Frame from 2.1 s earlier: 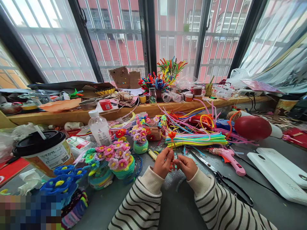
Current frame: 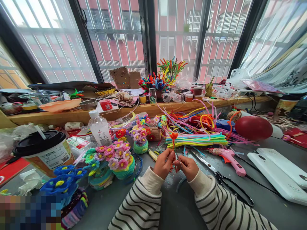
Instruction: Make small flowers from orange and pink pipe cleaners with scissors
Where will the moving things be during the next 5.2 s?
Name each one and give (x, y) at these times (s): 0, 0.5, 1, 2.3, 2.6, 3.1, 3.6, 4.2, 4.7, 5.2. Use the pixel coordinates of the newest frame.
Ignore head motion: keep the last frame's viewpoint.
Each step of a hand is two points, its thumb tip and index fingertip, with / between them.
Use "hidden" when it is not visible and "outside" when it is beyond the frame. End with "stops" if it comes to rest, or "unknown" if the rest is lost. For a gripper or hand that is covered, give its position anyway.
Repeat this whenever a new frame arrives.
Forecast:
orange pipe cleaner flower: (173, 146) (174, 148) (173, 148) (169, 144) (174, 149) (176, 151) (160, 141) (162, 154) (167, 155) (173, 162)
small metal scissors: (177, 157) (178, 156) (178, 155) hidden (188, 147) (187, 149) (184, 151) (180, 154) (179, 152) (194, 148)
left hand: (174, 153)/(175, 160) (175, 154)/(174, 161) (174, 153)/(174, 159) (169, 151)/(171, 158) (174, 154)/(175, 163) (175, 156)/(177, 164) (163, 147)/(166, 146) (161, 147)/(163, 141) (167, 148)/(163, 145) (177, 156)/(173, 152)

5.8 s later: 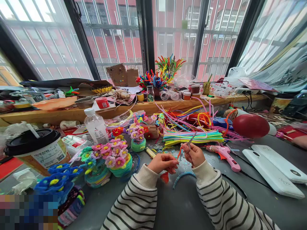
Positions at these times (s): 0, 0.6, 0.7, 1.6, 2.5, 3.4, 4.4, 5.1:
orange pipe cleaner flower: (171, 167) (169, 158) (169, 158) (170, 161) (169, 163) stops
small metal scissors: (189, 144) (174, 156) (173, 157) (174, 157) (173, 158) (173, 158) stops
left hand: (178, 161)/(177, 164) (170, 151)/(170, 152) (170, 151)/(170, 153) (172, 152)/(171, 154) (170, 150)/(169, 153) stops
right hand: (183, 145)/(184, 147) (174, 161)/(171, 167) (173, 164)/(171, 169) (173, 160)/(171, 168) (175, 164)/(172, 169) (173, 164)/(173, 171) (170, 162)/(173, 171) (169, 162)/(173, 170)

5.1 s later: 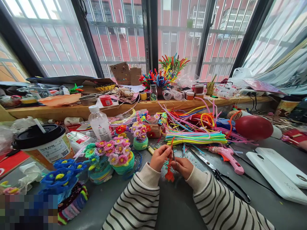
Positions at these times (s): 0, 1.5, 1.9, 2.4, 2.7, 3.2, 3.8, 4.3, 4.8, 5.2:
right hand: (172, 162)/(175, 170) (175, 160)/(173, 172) (178, 158)/(173, 173) (175, 160)/(176, 173) (176, 161)/(174, 174) (173, 161)/(175, 173) (177, 159)/(175, 172) (175, 159)/(174, 171) stops

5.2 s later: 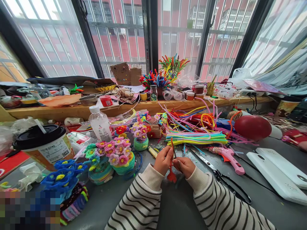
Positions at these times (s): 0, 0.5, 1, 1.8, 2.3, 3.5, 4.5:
orange pipe cleaner flower: (171, 164) (171, 168) (171, 168) (173, 168) (172, 168) (167, 170) (162, 169)
small metal scissors: (175, 155) (175, 155) (176, 155) (177, 154) (178, 153) (179, 151) (178, 154)
right hand: (174, 159)/(179, 170) (176, 158)/(177, 170) (177, 158)/(178, 169) (176, 157)/(179, 169) (179, 155)/(177, 167) (183, 153)/(179, 166) (176, 157)/(180, 168)

